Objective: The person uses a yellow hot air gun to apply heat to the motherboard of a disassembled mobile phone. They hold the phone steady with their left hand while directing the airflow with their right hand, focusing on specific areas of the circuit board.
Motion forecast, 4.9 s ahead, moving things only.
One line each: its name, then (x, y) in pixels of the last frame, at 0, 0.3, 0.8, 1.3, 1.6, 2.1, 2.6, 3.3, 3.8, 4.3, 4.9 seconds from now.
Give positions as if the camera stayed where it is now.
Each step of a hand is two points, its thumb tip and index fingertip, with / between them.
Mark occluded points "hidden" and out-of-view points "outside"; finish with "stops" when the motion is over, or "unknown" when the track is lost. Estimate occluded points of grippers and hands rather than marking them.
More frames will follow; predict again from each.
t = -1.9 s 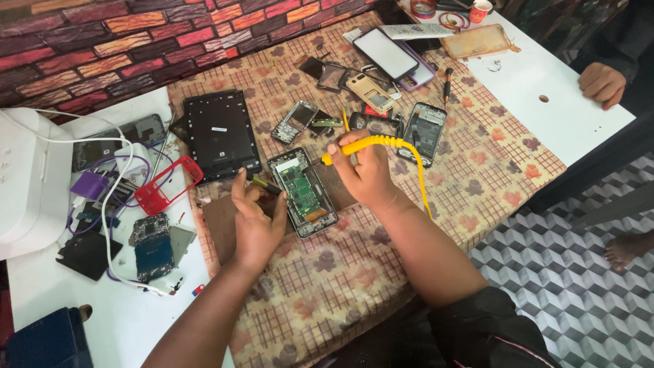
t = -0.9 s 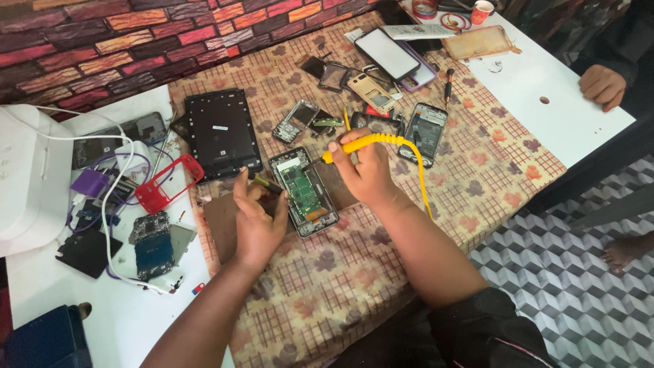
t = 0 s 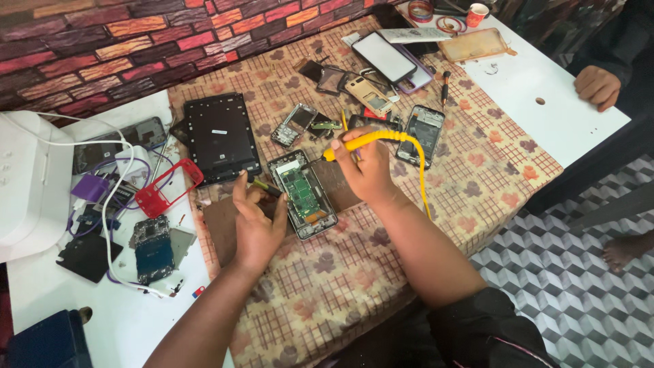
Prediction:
yellow soldering iron: (352, 145) (352, 144) (349, 149) (361, 133) (357, 136) (352, 141) (358, 136) (355, 137) (354, 138) (355, 139) (344, 155)
right hand: (336, 143)/(345, 140) (335, 143)/(346, 139) (330, 150)/(341, 145) (348, 131)/(360, 128) (343, 134)/(356, 130) (338, 140)/(350, 135) (346, 134)/(357, 131) (340, 135)/(354, 133) (340, 136)/(352, 132) (339, 138)/(352, 133) (324, 158)/(335, 153)

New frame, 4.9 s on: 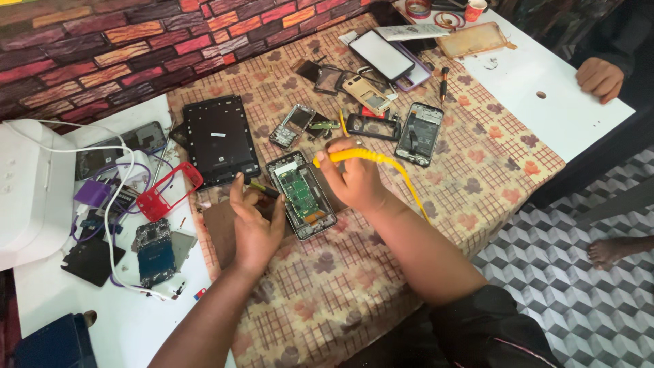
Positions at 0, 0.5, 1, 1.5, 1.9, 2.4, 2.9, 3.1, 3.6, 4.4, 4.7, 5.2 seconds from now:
yellow soldering iron: (340, 155) (352, 140) (353, 139) (346, 147) (350, 144) (350, 143) (347, 150) (345, 150) (340, 160) (357, 137) (354, 139) (348, 147)
right hand: (321, 158)/(331, 153) (337, 139)/(350, 133) (338, 137)/(350, 133) (329, 146)/(339, 143) (334, 142)/(345, 138) (335, 143)/(346, 138) (330, 149)/(340, 146) (329, 149)/(339, 146) (320, 162)/(331, 156) (345, 136)/(357, 130) (340, 138)/(351, 133) (332, 147)/(341, 144)

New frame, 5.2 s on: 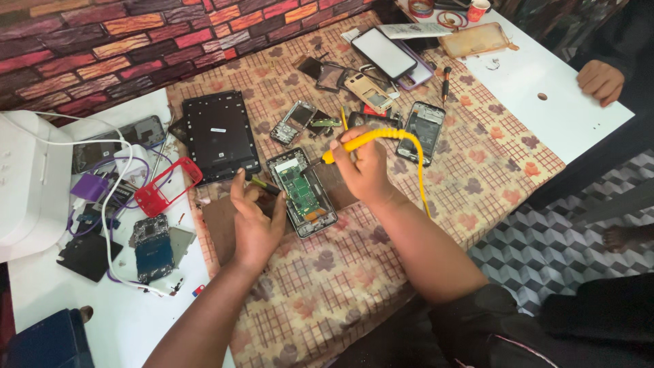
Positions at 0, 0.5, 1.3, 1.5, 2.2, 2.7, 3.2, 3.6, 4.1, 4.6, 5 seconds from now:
right hand: (335, 144)/(343, 142) (345, 133)/(356, 129) (345, 133)/(356, 130) (345, 134)/(356, 131) (343, 136)/(354, 134) (341, 141)/(352, 137) (338, 144)/(348, 139) (336, 145)/(346, 139) (329, 155)/(339, 150) (349, 137)/(359, 135) (344, 139)/(354, 134)

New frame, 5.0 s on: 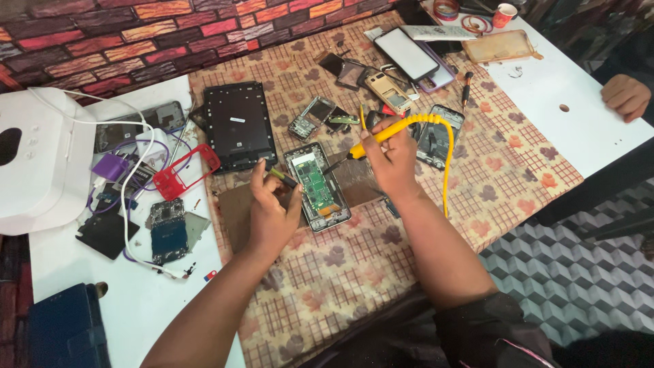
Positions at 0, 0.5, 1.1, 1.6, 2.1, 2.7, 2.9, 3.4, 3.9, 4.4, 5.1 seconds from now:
yellow soldering iron: (377, 138) (374, 141) (362, 160) (362, 169) (379, 133) (374, 136) (372, 137) (372, 138) (366, 147) (375, 146) (363, 154)
right hand: (365, 135)/(376, 131) (361, 139)/(370, 135) (344, 160)/(354, 154) (338, 168)/(347, 165) (369, 131)/(379, 126) (361, 134)/(372, 130) (361, 135)/(371, 130) (360, 137)/(370, 133) (352, 147)/(361, 142) (364, 140)/(374, 138) (350, 152)/(359, 149)

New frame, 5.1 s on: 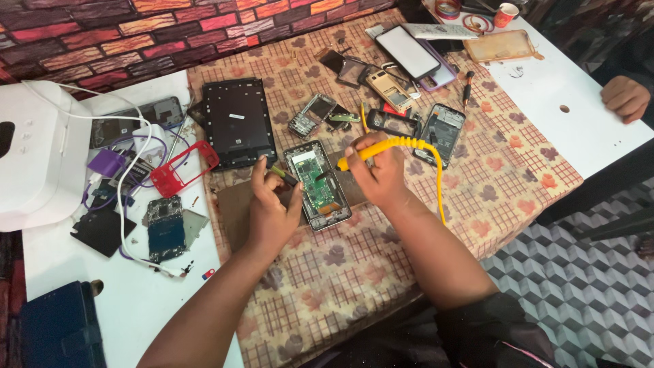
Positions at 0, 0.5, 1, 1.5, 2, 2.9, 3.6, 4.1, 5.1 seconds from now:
yellow soldering iron: (366, 153) (379, 137) (374, 141) (370, 146) (376, 139) (366, 142) (356, 162) (365, 148) (360, 157)
right hand: (352, 151)/(361, 148) (368, 133)/(377, 132) (361, 138)/(370, 135) (356, 144)/(365, 141) (363, 135)/(374, 131) (354, 141)/(363, 138) (340, 164)/(348, 157) (352, 147)/(362, 143) (344, 157)/(355, 151)

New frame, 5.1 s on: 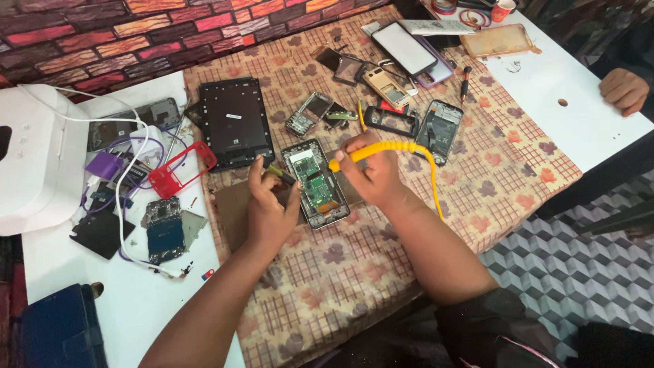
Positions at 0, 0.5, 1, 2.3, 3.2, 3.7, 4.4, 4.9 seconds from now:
yellow soldering iron: (357, 155) (356, 156) (362, 142) (349, 161) (363, 144) (358, 147) stops
right hand: (341, 155)/(351, 149) (340, 156)/(350, 150) (349, 142)/(357, 138) (332, 163)/(340, 156) (349, 141)/(359, 138) (344, 145)/(354, 141) stops

